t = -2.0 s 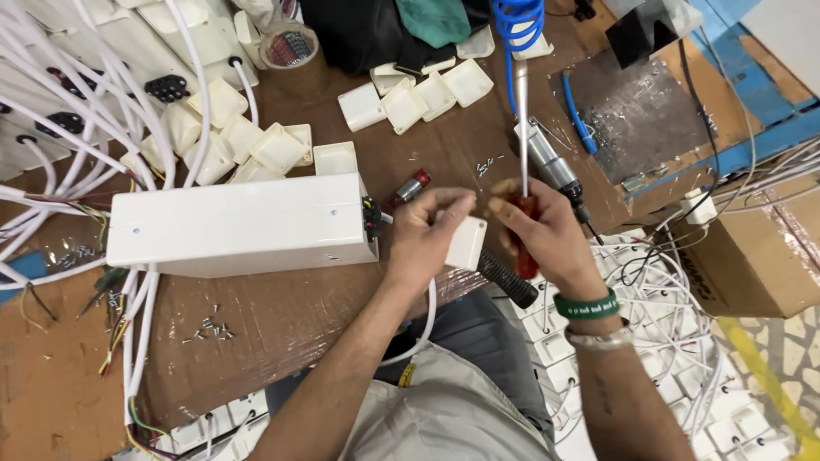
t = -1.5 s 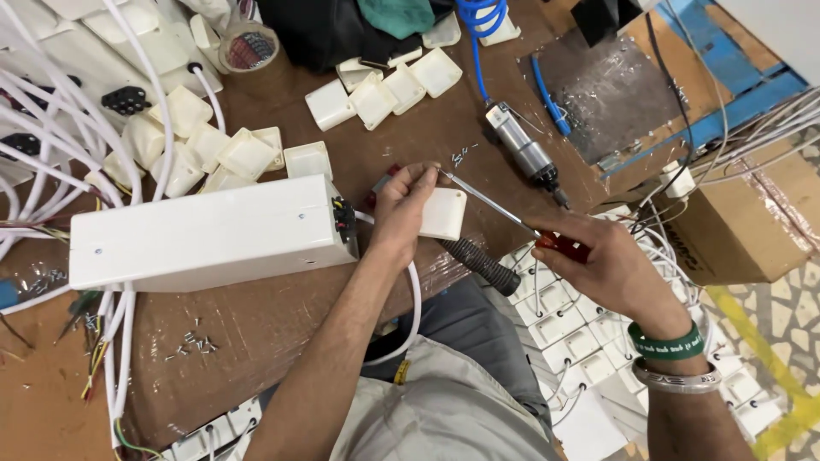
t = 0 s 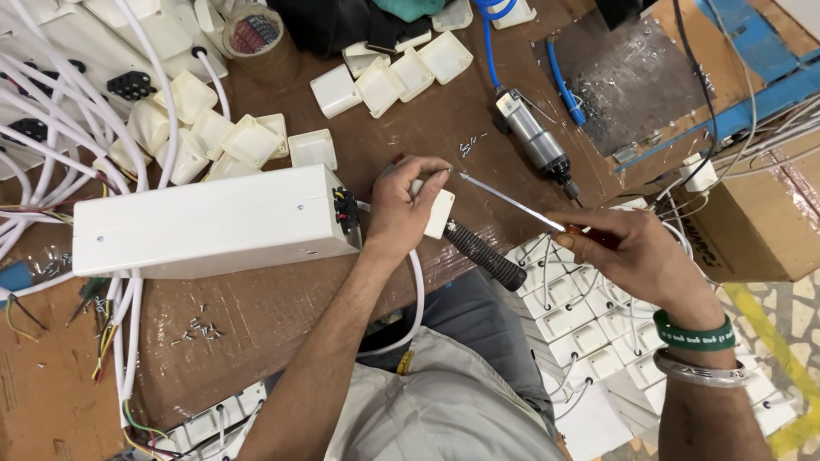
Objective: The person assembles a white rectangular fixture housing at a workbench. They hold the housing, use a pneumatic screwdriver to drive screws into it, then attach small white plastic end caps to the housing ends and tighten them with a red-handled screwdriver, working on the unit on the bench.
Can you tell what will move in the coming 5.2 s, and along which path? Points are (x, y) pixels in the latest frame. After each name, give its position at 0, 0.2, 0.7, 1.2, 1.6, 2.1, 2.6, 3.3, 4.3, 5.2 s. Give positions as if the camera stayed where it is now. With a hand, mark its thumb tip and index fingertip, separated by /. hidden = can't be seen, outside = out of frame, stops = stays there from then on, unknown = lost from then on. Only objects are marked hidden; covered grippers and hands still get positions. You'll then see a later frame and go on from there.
red-handled screwdriver: (543, 219) (543, 222) (541, 224) (537, 226) (530, 220) (524, 246) (517, 239) (526, 238) (533, 242) (596, 170)
small metal screw: (455, 172) (453, 175) (452, 178) (450, 178) (445, 174) (442, 177) (438, 168) (442, 169) (440, 157) hidden
left hand: (443, 182)/(448, 172) (442, 183)/(448, 174) (440, 182)/(446, 174) (439, 182)/(445, 175) (438, 181)/(443, 175) (436, 182)/(444, 173) (432, 174)/(439, 165) (436, 175)/(440, 165) (422, 165)/(441, 160) (544, 247)/(553, 226)
right hand: (564, 251)/(552, 219) (562, 252)/(549, 222) (562, 256)/(548, 224) (557, 255)/(542, 225) (552, 256)/(545, 224) (551, 248)/(526, 251) (540, 263)/(532, 259) (548, 263)/(533, 252) (571, 254)/(538, 256) (574, 191)/(573, 187)

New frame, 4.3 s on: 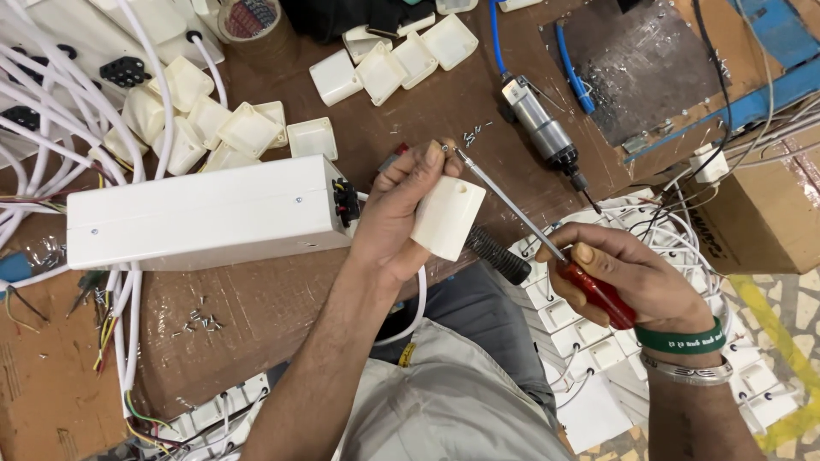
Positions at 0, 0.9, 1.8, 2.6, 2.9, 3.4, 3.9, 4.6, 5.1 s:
red-handled screwdriver: (541, 237) (609, 163) (467, 127) (491, 138) (485, 155) (505, 229) (514, 230) (515, 229) (522, 239)
white plastic end cap: (447, 216) hidden (471, 328) (457, 259) (456, 251) (418, 222) (421, 225) (427, 225) (427, 229)
small metal screw: hidden hidden hidden hidden (465, 187) (404, 165) (411, 171) (420, 176) (423, 180)
left hand: (428, 155)/(448, 150) (552, 241)/(562, 220) (491, 269)/(499, 259) (457, 205)/(461, 190) (459, 198)/(460, 181) (390, 170)/(405, 168) (396, 172)/(411, 168) (407, 176)/(418, 173) (411, 180)/(423, 175)
right hand: (580, 251)/(546, 252) (585, 184)/(584, 179) (480, 153)/(483, 142) (477, 172)/(483, 170) (471, 191)/(468, 194) (537, 278)/(519, 233) (547, 279)/(532, 238) (548, 272)/(532, 232) (555, 275)/(532, 247)

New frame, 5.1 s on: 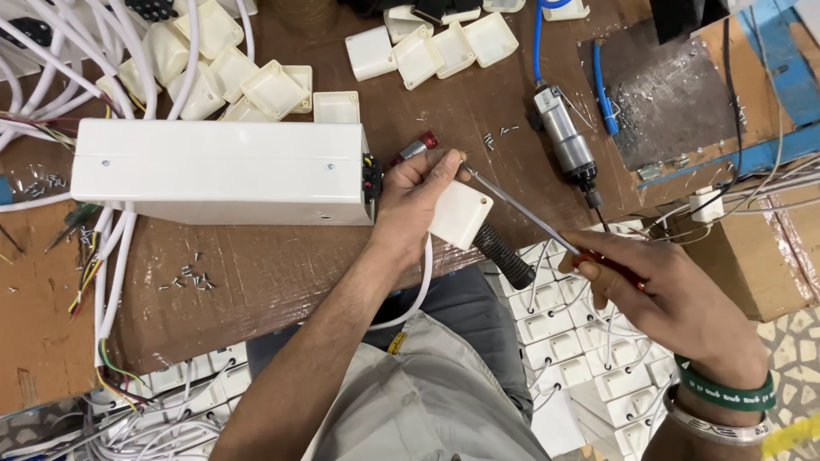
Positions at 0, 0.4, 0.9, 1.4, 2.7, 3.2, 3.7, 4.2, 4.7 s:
red-handled screwdriver: (559, 237) (558, 250) (556, 244) (553, 244) (531, 189) (503, 163) (450, 137) (426, 138) (483, 122)
white plastic end cap: (460, 215) (463, 216) (463, 214) (462, 211) (472, 213) (466, 197) (410, 174) (389, 176) (418, 151)
small metal screw: (464, 165) (466, 165) (463, 163) (461, 161) (509, 61) (493, 24) outside (415, 13) hidden
left hand: (453, 163)/(463, 160) (458, 164)/(467, 161) (454, 160)/(464, 158) (453, 156)/(461, 158) (469, 167)/(459, 151) (451, 210)/(427, 168) (393, 226)/(343, 71) (383, 219)/(381, 85) (390, 166)/(390, 82)
right hand: (588, 277)/(567, 246) (593, 264)/(559, 247) (577, 277)/(563, 245) (577, 278)/(559, 243) (498, 242)/(515, 204) (450, 243)/(486, 188) (404, 220)/(431, 162) (388, 217)/(411, 166) (427, 179)/(461, 147)

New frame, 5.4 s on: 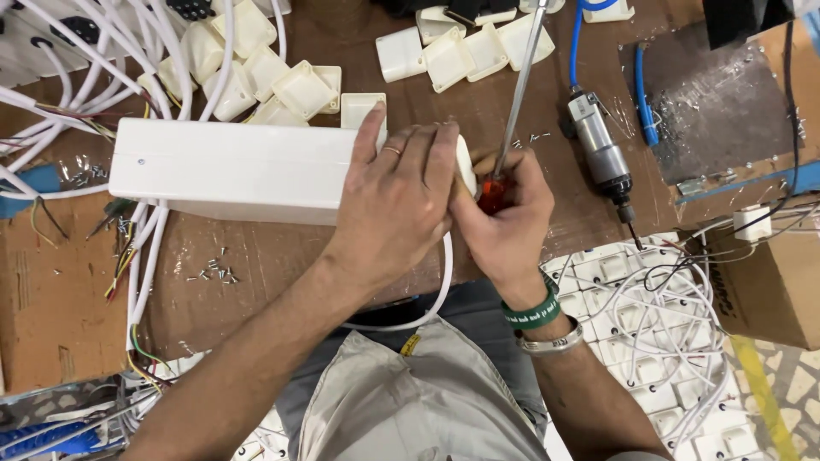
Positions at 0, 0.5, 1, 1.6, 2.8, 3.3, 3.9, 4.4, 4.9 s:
red-handled screwdriver: (510, 128) (485, 138) (484, 161) (515, 194) (501, 167) (502, 170) (500, 168) (496, 170) (522, 162)
white plastic end cap: (464, 166) (417, 177) (395, 184) (397, 185) (396, 185) (395, 184) (392, 187) (391, 190) hidden
white rectangular fixture housing with cable: (263, 172) (247, 174) (247, 176) stops
small metal screw: hidden hidden (449, 47) (411, 167) (408, 162) (409, 163) (406, 164) (405, 166) hidden
left hand: (443, 184)/(444, 122) (414, 224)/(436, 143) (384, 221)/(405, 97) (383, 216)/(401, 87) (389, 217)/(406, 93) (383, 217)/(403, 89) (377, 224)/(402, 94) (411, 212)/(416, 150) (448, 166)/(431, 173)
right hand: (450, 185)/(479, 175) (420, 236)/(455, 185) (462, 215)/(470, 190) (538, 220)/(527, 194) (527, 190)/(507, 167) (521, 191)/(505, 168) (521, 189)/(500, 167) (516, 189)/(497, 172) (579, 196)/(556, 144)

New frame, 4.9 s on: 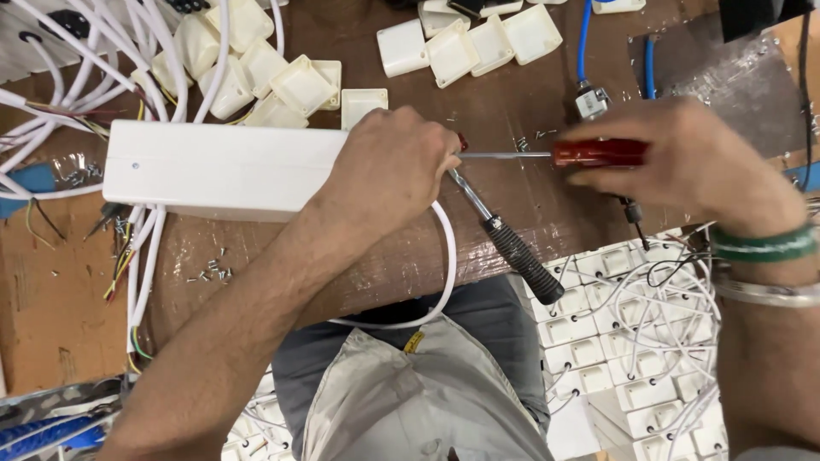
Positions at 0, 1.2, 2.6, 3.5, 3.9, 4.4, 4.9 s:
red-handled screwdriver: (533, 155) (529, 164) (522, 174) (521, 164) (519, 170) (612, 106) (512, 110)
white plastic end cap: hidden (392, 182) (392, 180) (392, 178) (390, 177) (382, 176) (373, 192)
white rectangular fixture housing with cable: (249, 170) (236, 168) (234, 169) (237, 166) (232, 168) (223, 158) (218, 177)
left hand: (456, 157)/(439, 165) (396, 208)/(387, 147) (396, 209)/(387, 140) (395, 199)/(387, 141) (399, 206)/(388, 115) (388, 202)/(388, 116) (419, 233)/(386, 184)
right hand: (591, 191)/(569, 138) (575, 178)/(575, 158) (565, 189)/(550, 185) (553, 187)/(562, 159) (549, 176)/(550, 189) (605, 164)/(608, 166) (520, 150)/(537, 154)

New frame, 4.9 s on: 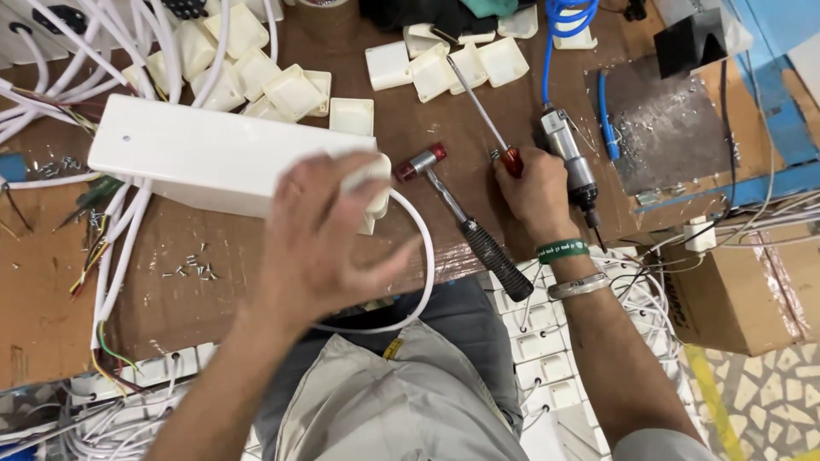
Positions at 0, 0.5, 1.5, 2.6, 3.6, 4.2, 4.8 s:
red-handled screwdriver: (495, 132) (501, 190) (535, 269) (485, 254) (481, 237) (475, 229) (476, 232)
small metal screw: hidden (469, 232) (445, 219) (387, 223) stops
left hand: (413, 232)/(388, 180) (462, 243)/(468, 225) (427, 220)/(434, 214) (407, 276)/(408, 259) (362, 231)/(370, 166) (358, 227)/(372, 165) (358, 234)/(379, 165)
right hand: (501, 168)/(517, 172) (484, 235)/(495, 246) (568, 313)/(559, 269) (517, 283)/(508, 255) (510, 261)/(503, 231) (507, 253)/(494, 223) (507, 253)/(497, 225)

